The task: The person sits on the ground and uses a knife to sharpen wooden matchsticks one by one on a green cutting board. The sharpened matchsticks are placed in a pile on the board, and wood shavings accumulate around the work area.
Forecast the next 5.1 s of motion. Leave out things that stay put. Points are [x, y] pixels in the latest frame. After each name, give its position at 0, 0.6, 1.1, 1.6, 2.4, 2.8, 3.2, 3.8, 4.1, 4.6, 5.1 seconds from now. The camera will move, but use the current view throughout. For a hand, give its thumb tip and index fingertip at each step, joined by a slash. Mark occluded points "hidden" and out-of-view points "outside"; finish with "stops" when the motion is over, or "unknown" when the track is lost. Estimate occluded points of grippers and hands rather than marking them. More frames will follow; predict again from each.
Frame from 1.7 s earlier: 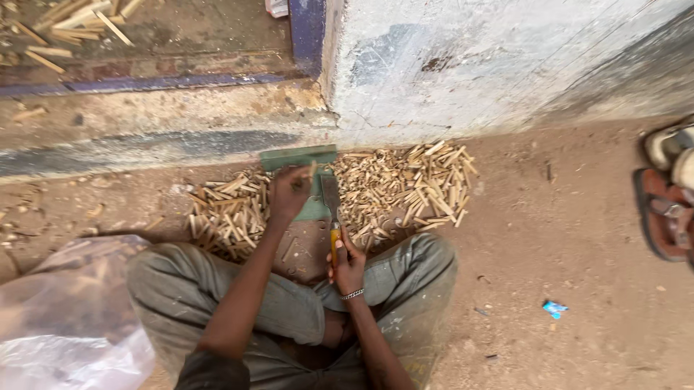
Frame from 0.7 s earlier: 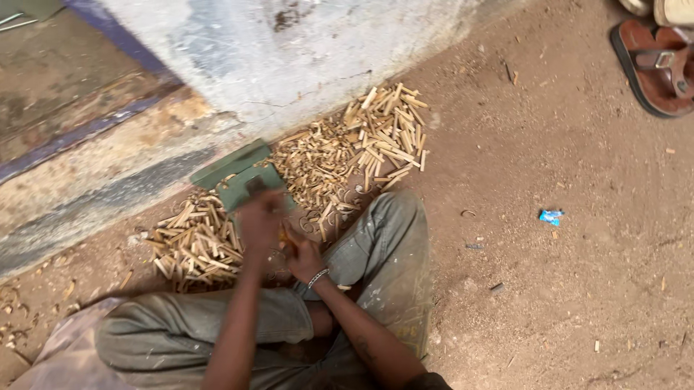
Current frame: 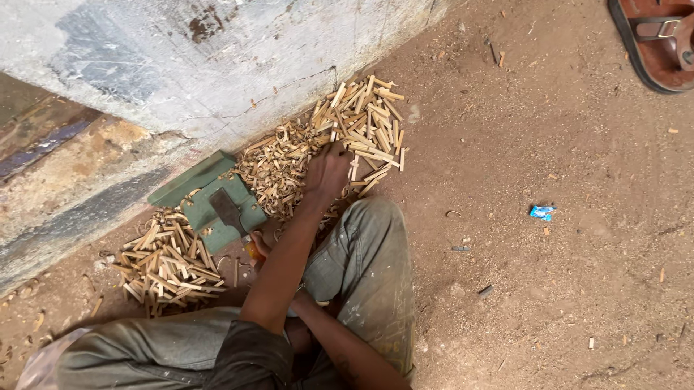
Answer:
yellow-handled chisel: [243, 233] [279, 206] [287, 209] [281, 219] [278, 203] [285, 193] [304, 200] [285, 218] [286, 220] [283, 202] [299, 205]
small wooden stick: hidden [222, 191] [230, 181] [232, 175] [232, 175] [232, 175] [239, 167] [239, 173] stops
left hand: [336, 160]/[349, 150] [228, 189]/[225, 190] [229, 166]/[229, 171] [265, 212]/[256, 198] [260, 192]/[248, 174] [238, 191]/[238, 177] [246, 164]/[245, 160] [257, 205]/[266, 202] [290, 220]/[276, 204] [285, 200]/[268, 185] [246, 166]/[237, 160]
right hand: [253, 269]/[255, 255] [287, 231]/[291, 207] [296, 236]/[297, 211] [291, 240]/[290, 219] [290, 222]/[289, 201] [297, 213]/[297, 190] [318, 222]/[316, 200] [296, 236]/[296, 215] [298, 241]/[297, 219] [293, 223]/[289, 201] [313, 225]/[309, 204]

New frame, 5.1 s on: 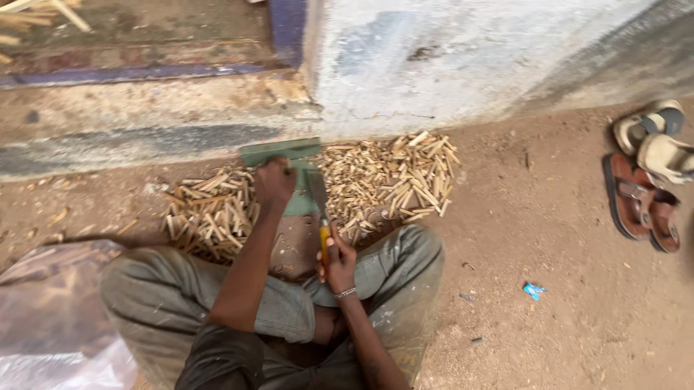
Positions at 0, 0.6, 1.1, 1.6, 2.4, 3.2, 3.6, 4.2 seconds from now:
yellow-handled chisel: [323, 218] [276, 222] [268, 222] [290, 215] [313, 212] [321, 209] [321, 213] [305, 225]
small wooden stick: hidden hidden hidden [226, 184] hidden [278, 165] [284, 166] [291, 164]
left hand: [293, 165]/[287, 157] [306, 201]/[316, 183] [363, 200]/[375, 185] [234, 171]/[226, 172] [262, 170]/[260, 166] [282, 170]/[271, 168] [278, 161]/[279, 166] [316, 230]/[304, 206]
right hand: [330, 240]/[330, 221] [282, 246]/[281, 233] [272, 249]/[276, 238] [291, 236]/[297, 218] [311, 234]/[318, 216] [317, 233]/[327, 214] [319, 237]/[328, 216] [309, 250]/[314, 229]

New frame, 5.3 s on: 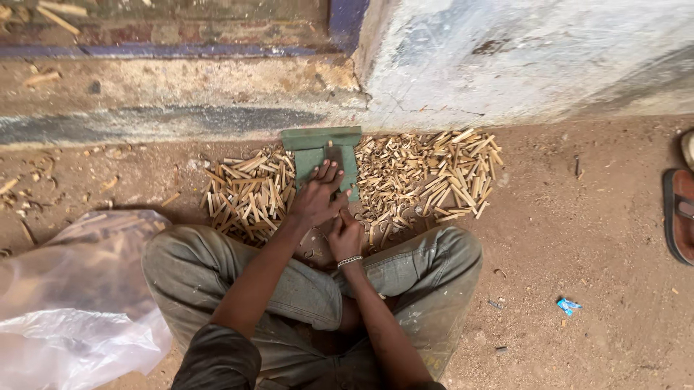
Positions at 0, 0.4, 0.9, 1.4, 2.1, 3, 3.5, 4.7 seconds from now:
yellow-handled chisel: [338, 194] [351, 190] [341, 203] [336, 205] [340, 202] [343, 193] [318, 200] [291, 202]
left hand: [350, 196]/[341, 170] [322, 148]/[323, 139] [322, 145]/[320, 148] [331, 191]/[332, 181] [345, 205]/[336, 181] [327, 139]/[323, 135] [250, 180]/[242, 166] [398, 198]/[397, 196]
right hand: [338, 216]/[338, 210] [357, 212]/[358, 194] [343, 228]/[348, 208] [338, 229]/[345, 209] [343, 227]/[350, 209] [349, 215]/[350, 195] [314, 222]/[325, 203] [286, 240]/[294, 218]

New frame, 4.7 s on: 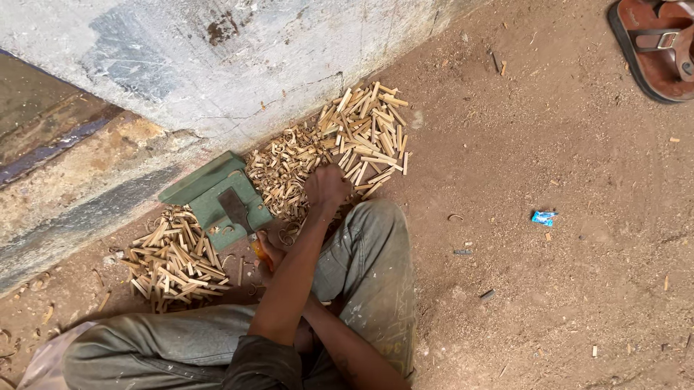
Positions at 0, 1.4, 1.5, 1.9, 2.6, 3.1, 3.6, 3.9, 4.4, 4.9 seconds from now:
yellow-handled chisel: [250, 233] [286, 215] [282, 222] [289, 227] [285, 206] [302, 196] [290, 207] [284, 212] [269, 220] [260, 227]
small wooden stick: hidden [225, 185] [219, 186] [219, 186] [219, 186] [225, 187] [212, 209] [206, 236] hidden hidden
left hand: [345, 180]/[343, 178] [237, 189]/[240, 182] [253, 207]/[254, 197] [285, 217]/[270, 202] [276, 190]/[262, 176] [245, 173]/[244, 170] [242, 200]/[232, 188] [226, 232]/[218, 224] [321, 194]/[322, 175] [366, 181]/[375, 173]
right hand: [264, 269]/[260, 246] [299, 239]/[297, 218] [295, 245]/[294, 223] [301, 249]/[300, 227] [296, 221]/[296, 202] [317, 215]/[314, 197] [302, 227]/[300, 209] [292, 232]/[291, 211] [277, 246]/[277, 224] [269, 254]/[271, 238]

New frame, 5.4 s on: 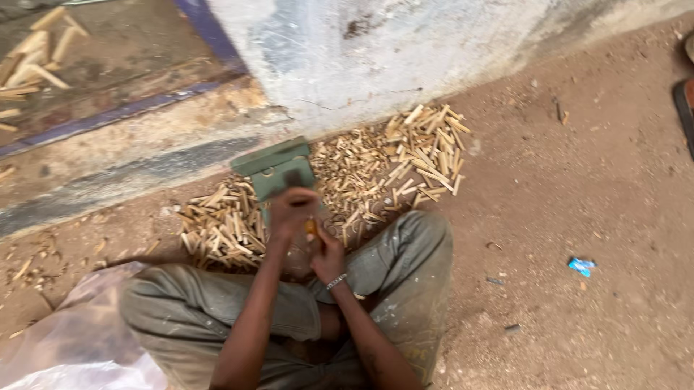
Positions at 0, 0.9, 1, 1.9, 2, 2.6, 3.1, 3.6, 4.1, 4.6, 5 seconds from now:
yellow-handled chisel: [305, 214] [321, 217] [321, 223] [322, 200] [325, 199] [330, 213] [327, 197] [335, 217] [325, 203] [347, 201] [342, 212]
small wooden stick: hidden [274, 171] [274, 171] [274, 171] [274, 171] [274, 171] [274, 171] [274, 171] [274, 171] [289, 170] [294, 168]
left hand: [322, 197]/[319, 186] [308, 210]/[302, 194] [318, 215]/[306, 198] [314, 185]/[309, 170] [315, 188]/[308, 170] [325, 210]/[317, 192] [321, 192]/[314, 173] [333, 216]/[321, 196] [326, 190]/[312, 173] [310, 164]/[304, 166] [306, 161]/[303, 163]
right hand: [311, 239]/[315, 218] [327, 244]/[329, 223] [329, 246]/[330, 224] [331, 216]/[333, 199] [333, 220]/[334, 202] [336, 237]/[339, 218] [336, 218]/[337, 202] [340, 238]/[342, 221] [329, 215]/[332, 199] [356, 220]/[356, 203] [351, 238]/[351, 216]

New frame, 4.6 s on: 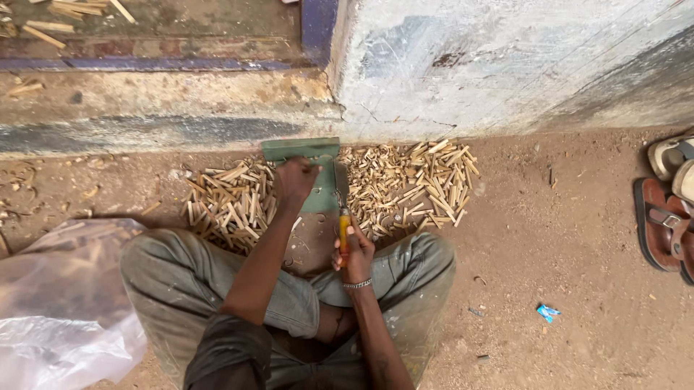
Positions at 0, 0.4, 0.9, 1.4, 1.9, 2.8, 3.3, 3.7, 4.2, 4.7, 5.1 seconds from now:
yellow-handled chisel: [344, 209] [337, 219] [322, 224] [326, 214] [345, 208] [315, 215] [291, 215] [288, 215] [316, 211] [352, 205] [344, 208]
small wooden stick: hidden hidden hidden hidden hidden hidden [405, 214] [400, 214] [290, 162] [300, 164] [291, 166]
left hand: [318, 165]/[310, 165] [313, 161]/[309, 162] [319, 219]/[317, 199] [331, 209]/[323, 186] [297, 181]/[308, 163] [234, 192]/[223, 186] [395, 217]/[406, 209] [402, 218]/[403, 206] [299, 162]/[289, 152] [302, 165]/[302, 161] [298, 159]/[294, 154]
right hand: [350, 229]/[351, 213] [341, 245]/[345, 225] [324, 248]/[329, 227] [328, 236]/[334, 222] [353, 228]/[353, 213] [315, 236]/[320, 218] [282, 239]/[298, 216] [286, 239]/[296, 218] [315, 233]/[322, 214] [348, 229]/[356, 211] [340, 232]/[350, 213]

